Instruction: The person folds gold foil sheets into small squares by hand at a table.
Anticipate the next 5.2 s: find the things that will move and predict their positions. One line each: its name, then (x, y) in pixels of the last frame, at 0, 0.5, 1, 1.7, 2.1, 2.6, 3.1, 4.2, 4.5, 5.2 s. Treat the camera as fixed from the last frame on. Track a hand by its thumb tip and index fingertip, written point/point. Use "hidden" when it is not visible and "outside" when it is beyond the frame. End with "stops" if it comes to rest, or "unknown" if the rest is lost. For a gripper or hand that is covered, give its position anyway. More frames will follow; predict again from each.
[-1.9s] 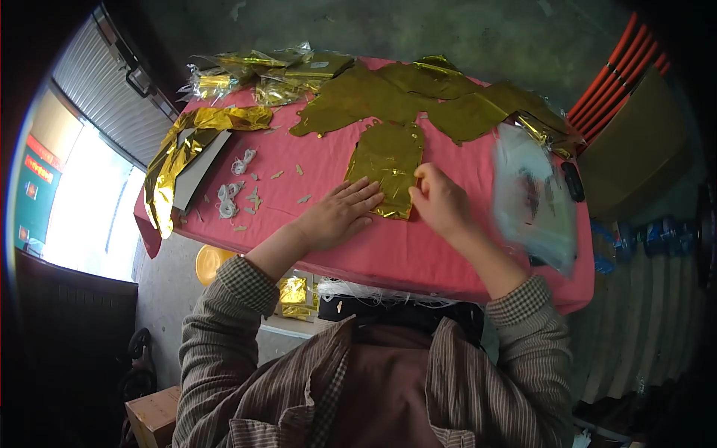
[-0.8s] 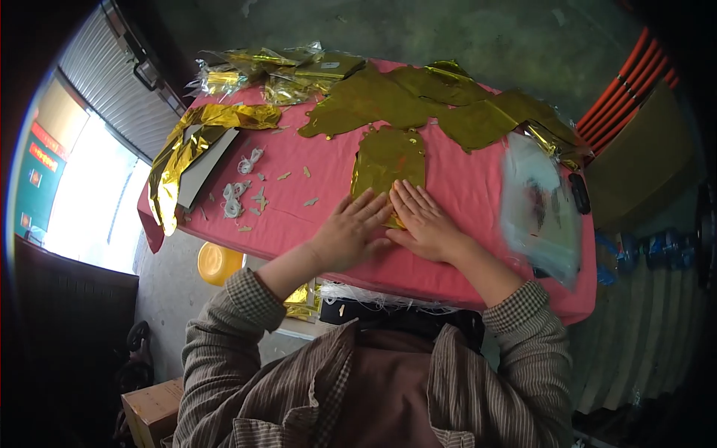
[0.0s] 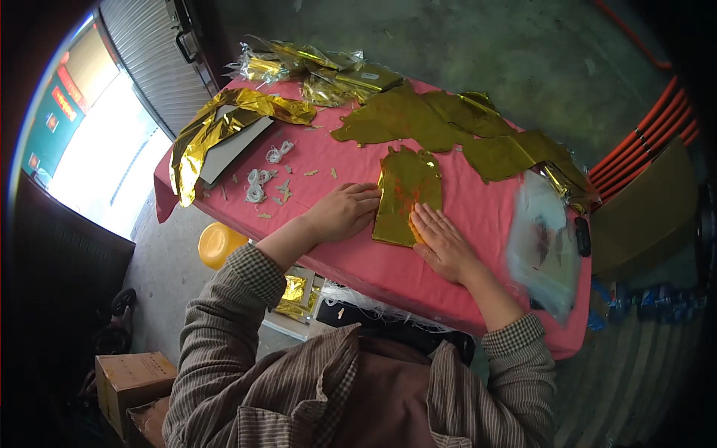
gold foil sheet: (408, 195) (409, 193) (411, 195) (407, 194) (411, 196) (409, 217) (403, 220) (394, 262) (393, 265) (411, 247)
left hand: (372, 214)/(383, 198) (384, 198)/(382, 174) (387, 194)/(382, 166) (386, 182)/(375, 178) (385, 180)/(374, 178) (387, 193)/(382, 192) (385, 195)/(376, 194) (373, 230)/(372, 222) (363, 246)/(371, 234) (394, 266)/(409, 243)

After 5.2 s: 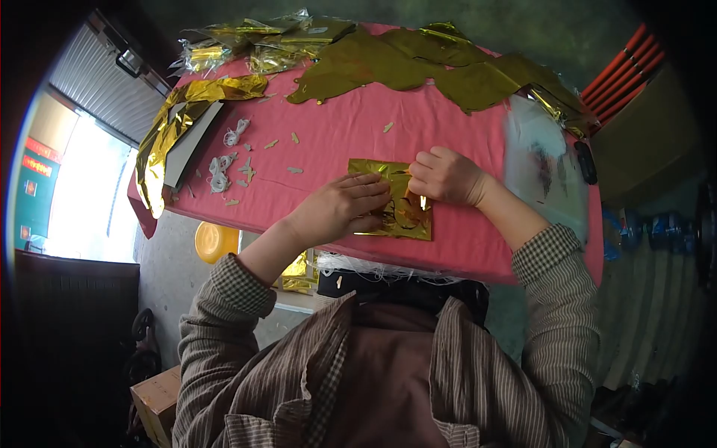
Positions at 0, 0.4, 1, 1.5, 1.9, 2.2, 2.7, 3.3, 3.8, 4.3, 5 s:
left hand: (377, 224)/(388, 196) (375, 227)/(384, 205) (375, 232)/(386, 204) (340, 172)/(347, 164) (342, 182)/(357, 174) (344, 185)/(359, 177) (346, 183)/(358, 175) (350, 178)/(359, 176) (348, 180)/(357, 174) (334, 197)/(355, 179) (347, 213)/(361, 183)
right hand: (420, 184)/(426, 185) (439, 187)/(436, 180) (394, 203)/(394, 161) (393, 207)/(393, 162) unknown

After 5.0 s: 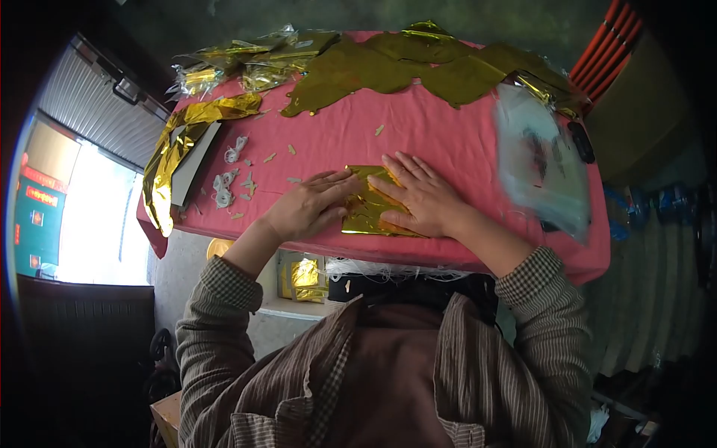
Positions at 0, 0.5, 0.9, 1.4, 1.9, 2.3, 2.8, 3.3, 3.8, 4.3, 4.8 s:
gold foil sheet: (380, 202) (378, 203) (381, 213) (386, 227) (379, 147) (392, 150) stops
left hand: (345, 215)/(356, 186) (365, 234)/(357, 194) (360, 254)/(358, 210) (341, 236)/(350, 218) (352, 178)/(359, 181) (363, 176)/(372, 176) (370, 177)/(380, 171) (381, 185)/(388, 182) (356, 187)/(368, 187) (191, 185)/(186, 179) (188, 179)/(188, 180)
right hand: (384, 217)/(373, 176) (385, 235)/(374, 175) (392, 249)/(372, 188) (445, 154)/(401, 159) (421, 161)/(405, 149) (408, 167)/(403, 160) (411, 163)/(408, 158) (409, 167)/(405, 167) (405, 177)/(404, 178) stops

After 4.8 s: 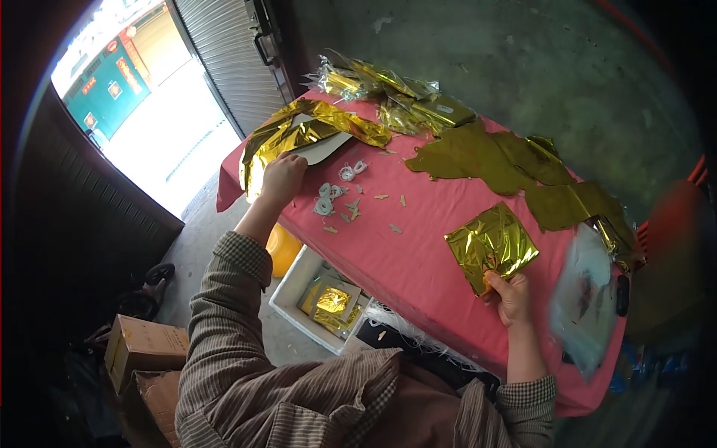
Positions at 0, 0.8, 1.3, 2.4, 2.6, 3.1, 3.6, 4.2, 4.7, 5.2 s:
gold foil sheet: (492, 246) (494, 248) (533, 239) (524, 242) (524, 242) (519, 243) stops
grey cardboard backing card: (317, 146) (315, 136) (419, 251) (424, 256) stops
white string coil: (324, 206) (324, 206) (324, 206) (416, 229) (430, 245) (430, 245) (430, 245) (401, 221) (389, 222) (389, 163)
white string coil: (327, 192) (327, 192) (327, 192) (418, 254) (421, 259) (422, 260) (422, 260) (384, 230) (354, 207) (356, 207)
left hand: (300, 169)/(300, 170) (297, 144)/(296, 143) (446, 284)/(447, 277) (411, 221)/(407, 217) (420, 235)/(421, 227) (355, 198)/(353, 196) (357, 199)/(363, 189) (374, 205)/(368, 200) (348, 196)/(353, 181) (389, 166)/(381, 165)
right hand: (490, 273)/(488, 272) (491, 272)/(490, 274) (522, 260)/(521, 261) (516, 261)/(514, 263) (515, 263)/(513, 263) (512, 263)/(510, 264) stops

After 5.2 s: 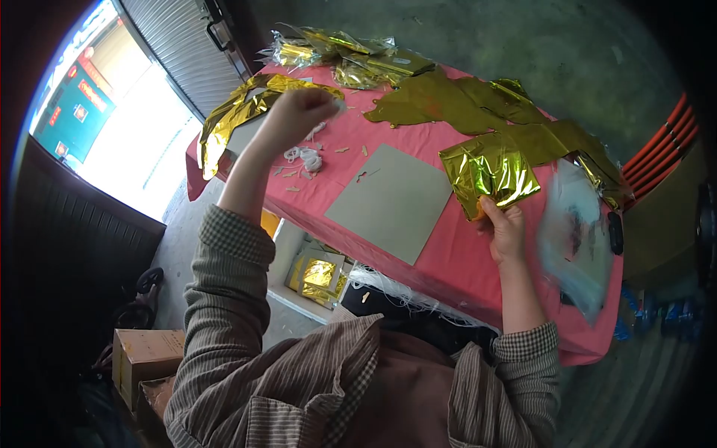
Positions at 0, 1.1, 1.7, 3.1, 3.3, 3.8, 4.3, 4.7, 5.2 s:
gold foil sheet: (488, 174) (492, 173) (493, 175) (450, 214) stops
grey cardboard backing card: (390, 202) (390, 202) (434, 221) stops
white string coil: (337, 108) (399, 194) (444, 215) hidden hidden hidden hidden hidden hidden
left hand: (337, 109)/(330, 112) (388, 200)/(388, 185) (422, 223)/(424, 201) (441, 234)/(454, 209) (444, 251)/(460, 220) (442, 252)/(461, 223) (441, 257)/(459, 220) unknown
right hand: (486, 197)/(484, 200) (489, 196)/(487, 200) (496, 199)/(494, 202) (460, 234)/(458, 233) (459, 237)/(458, 230) (464, 241)/(468, 209) (465, 268)/(467, 238) (463, 267)/(466, 250) (462, 263)/(464, 255)

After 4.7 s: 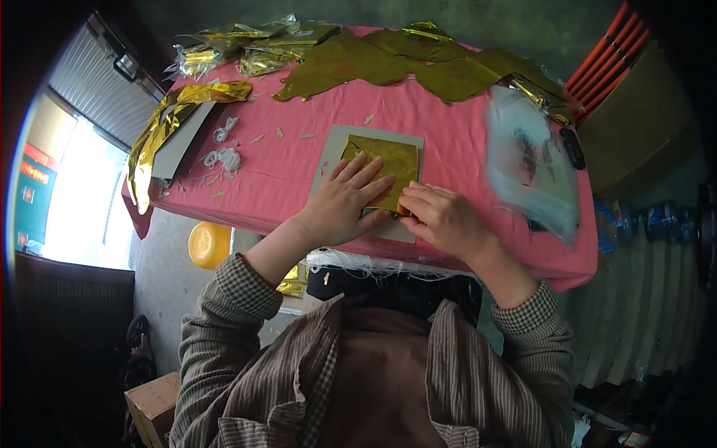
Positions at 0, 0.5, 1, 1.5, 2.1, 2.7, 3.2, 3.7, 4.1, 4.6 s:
gold foil sheet: (380, 175) (380, 174) (379, 176) (380, 175) (377, 175) (381, 179) (387, 179) (420, 178) stops
right hand: (408, 221)/(407, 202) (406, 217)/(406, 208) (409, 245)/(408, 210) (422, 181)/(420, 158) (389, 186)/(404, 151) (386, 190)/(405, 149) (402, 171)/(412, 144) (429, 169)/(436, 145) (424, 174)/(438, 145) (424, 174)/(439, 145)

